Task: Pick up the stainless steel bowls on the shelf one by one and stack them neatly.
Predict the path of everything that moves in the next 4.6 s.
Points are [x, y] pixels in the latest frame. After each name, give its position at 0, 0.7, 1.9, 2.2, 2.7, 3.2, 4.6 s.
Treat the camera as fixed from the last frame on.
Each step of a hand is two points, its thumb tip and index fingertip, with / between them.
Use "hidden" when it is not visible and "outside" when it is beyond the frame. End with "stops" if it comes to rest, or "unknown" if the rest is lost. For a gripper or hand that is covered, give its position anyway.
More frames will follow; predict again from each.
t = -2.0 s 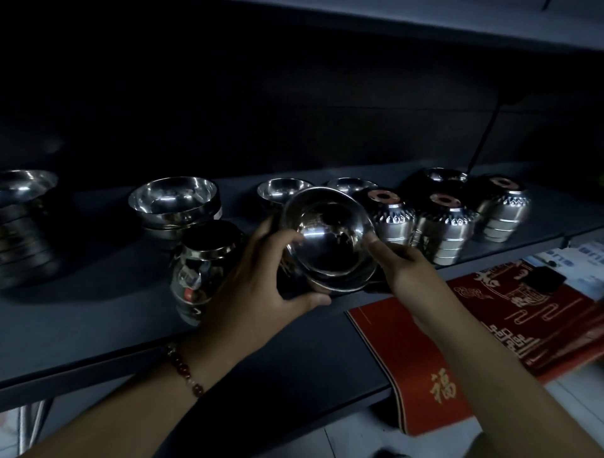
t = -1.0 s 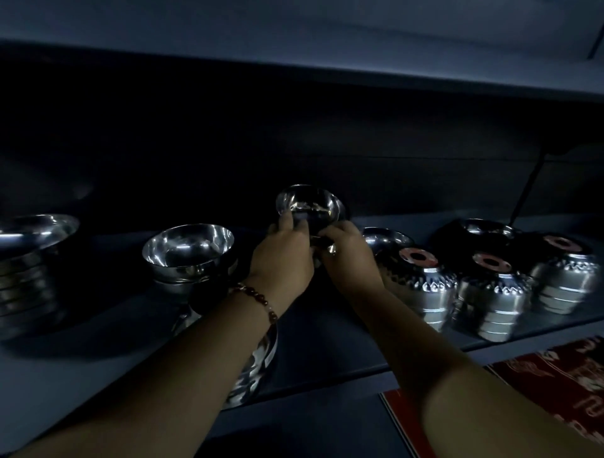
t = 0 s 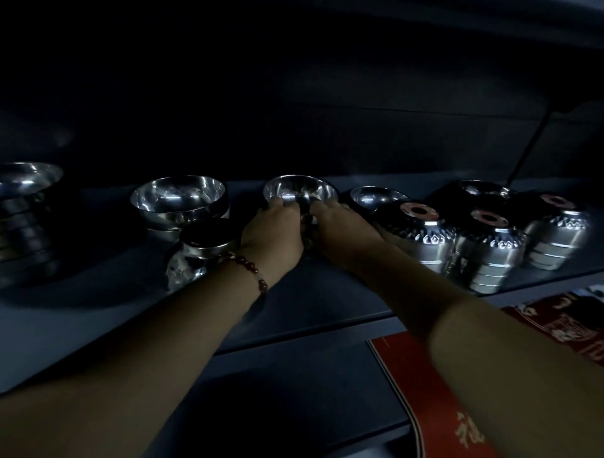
plain stainless steel bowl: [201, 255] [201, 255] [238, 255] [281, 294] [320, 310] [313, 231] [297, 187]
left hand: [292, 232]/[294, 214] [270, 283]/[263, 222] [225, 326]/[197, 223] [204, 264]/[273, 289] [324, 401]/[290, 256] [315, 265]/[262, 177] [269, 266]/[260, 213]
right hand: [306, 226]/[311, 213] [284, 270]/[286, 211] [306, 243]/[301, 197] [330, 256]/[314, 251] [357, 287]/[351, 298] [319, 273]/[342, 210] [299, 274]/[295, 210]

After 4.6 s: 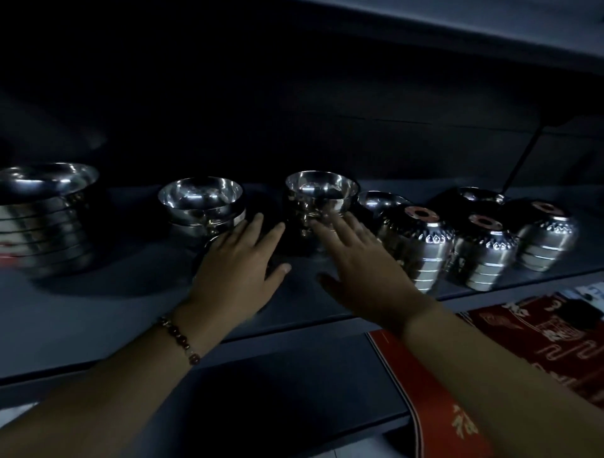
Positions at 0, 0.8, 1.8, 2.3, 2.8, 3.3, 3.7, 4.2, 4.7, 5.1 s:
plain stainless steel bowl: hidden [226, 275] [301, 266] [320, 227] [333, 149] [316, 175] [307, 177] [301, 176] stops
left hand: [289, 261]/[281, 214] [238, 320]/[213, 244] [279, 353]/[269, 254] [315, 256]/[292, 208] [329, 171]/[298, 129] [317, 195]/[289, 158] [307, 199]/[273, 157] [415, 314]/[401, 253] [435, 292]/[426, 234] [431, 272]/[414, 210]
right hand: [315, 269]/[313, 211] [249, 313]/[258, 244] [330, 254]/[318, 270] [325, 279]/[355, 201] [340, 180]/[355, 147] [323, 193]/[333, 169] [304, 210]/[334, 154] [439, 332]/[432, 258] [447, 310]/[464, 257] [423, 258]/[443, 231]

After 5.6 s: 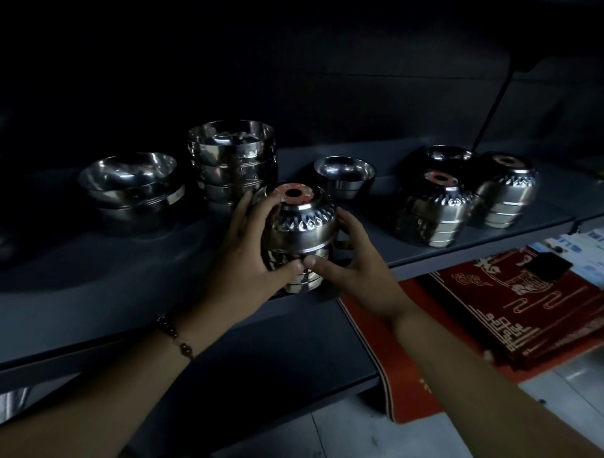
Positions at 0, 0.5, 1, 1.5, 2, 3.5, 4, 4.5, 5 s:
patterned steel bowl with red sticker: [297, 216] [330, 176] [421, 233] [417, 235] [431, 219] [351, 183] [348, 190] stops
patterned steel bowl with red sticker: [298, 256] [304, 229] [304, 229] [304, 229] [304, 229] [304, 229] [291, 219] [274, 204] [394, 199]
patterned steel bowl with red sticker: [301, 285] [288, 281] stops
left hand: [303, 263]/[285, 194] [344, 230]/[296, 132] [420, 316]/[407, 196] [424, 256]/[377, 192] [431, 244]/[417, 185] [354, 205]/[338, 183] [318, 258]/[298, 194] [306, 256]/[274, 177] [377, 292]/[365, 191]
right hand: [308, 261]/[330, 206] [382, 194]/[398, 144] [447, 221]/[440, 241] [539, 211]/[471, 224] [436, 250]/[452, 213] [350, 210]/[369, 180] [313, 271]/[325, 202] [312, 254]/[328, 189] [434, 180]/[417, 184]

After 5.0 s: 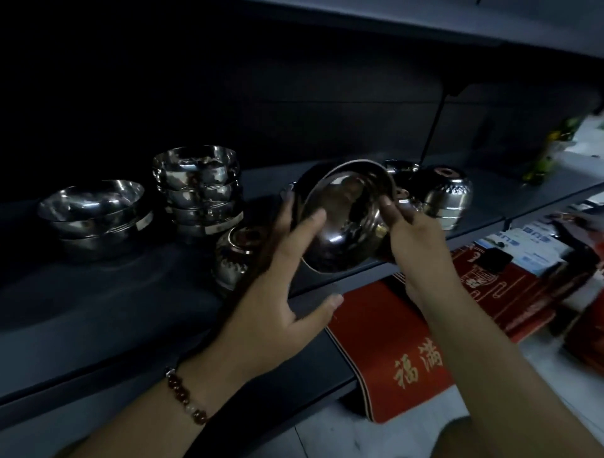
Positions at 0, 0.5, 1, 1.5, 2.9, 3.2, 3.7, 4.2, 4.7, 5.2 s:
patterned steel bowl with red sticker: [343, 215] [345, 237] [368, 205] [324, 165] [308, 192] stops
patterned steel bowl with red sticker: [242, 255] [242, 255] [242, 255] [242, 255] [245, 259] [245, 257] [245, 254] [276, 234] [324, 262] [336, 279]
left hand: [340, 294]/[322, 209] [347, 262]/[316, 227] [347, 225]/[327, 185] [311, 189]/[303, 179] [261, 294]/[240, 231] [258, 298]/[238, 233] [255, 295]/[238, 234] [290, 294]/[250, 218] [267, 251]/[314, 279] [337, 311]/[313, 244]
right hand: [381, 195]/[368, 198] [404, 216]/[372, 233] [357, 233]/[379, 196] [320, 199]/[332, 182] [265, 293]/[264, 237] [261, 288]/[271, 232] [263, 292]/[266, 232] [306, 261]/[328, 187] [365, 250]/[359, 214] [372, 265]/[360, 257]

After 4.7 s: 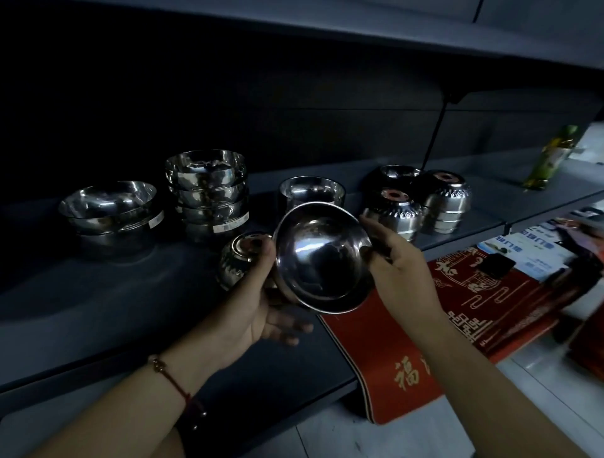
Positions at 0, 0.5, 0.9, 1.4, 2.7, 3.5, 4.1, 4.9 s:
patterned steel bowl with red sticker: [323, 257] [334, 273] [333, 214] [318, 165] [313, 187] stops
patterned steel bowl with red sticker: [243, 260] [243, 260] [243, 260] [243, 260] [248, 270] [253, 254] [331, 260] [325, 251]
left hand: [271, 246]/[314, 275] [334, 303]/[314, 241] [319, 240]/[297, 194] [307, 183]/[297, 158] [256, 297]/[245, 244] [260, 289]/[224, 225] [318, 320]/[305, 248] [316, 281]/[299, 228]
right hand: [363, 248]/[357, 214] [369, 263]/[358, 255] [336, 248]/[349, 207] [324, 185]/[333, 169] [266, 298]/[279, 252] [279, 294]/[287, 231] [360, 238]/[346, 256] [338, 288]/[351, 245]

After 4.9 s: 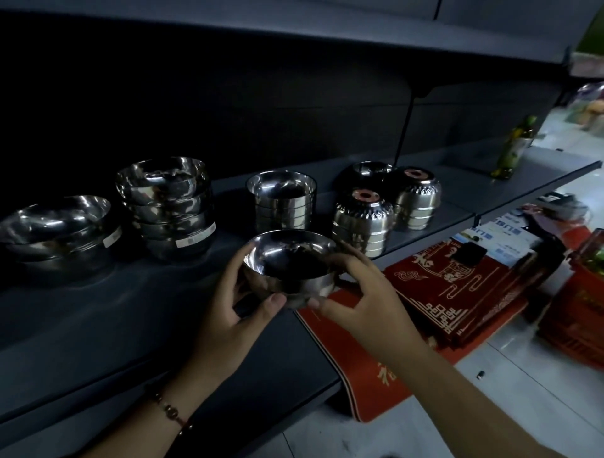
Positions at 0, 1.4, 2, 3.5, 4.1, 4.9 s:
patterned steel bowl with red sticker: [290, 265] [283, 182] stops
patterned steel bowl with red sticker: [364, 210] [364, 210] [368, 208] [327, 267] [308, 223] [278, 167]
left hand: [283, 297]/[263, 242] [319, 243]/[310, 207] [372, 236]/[344, 192] [316, 270]/[298, 239] [284, 236]/[272, 196] [272, 181]/[263, 159]
right hand: [307, 302]/[317, 257] [331, 245]/[338, 201] [374, 235]/[399, 204] [392, 243]/[374, 234] [315, 251]/[337, 212] [290, 184]/[299, 158]

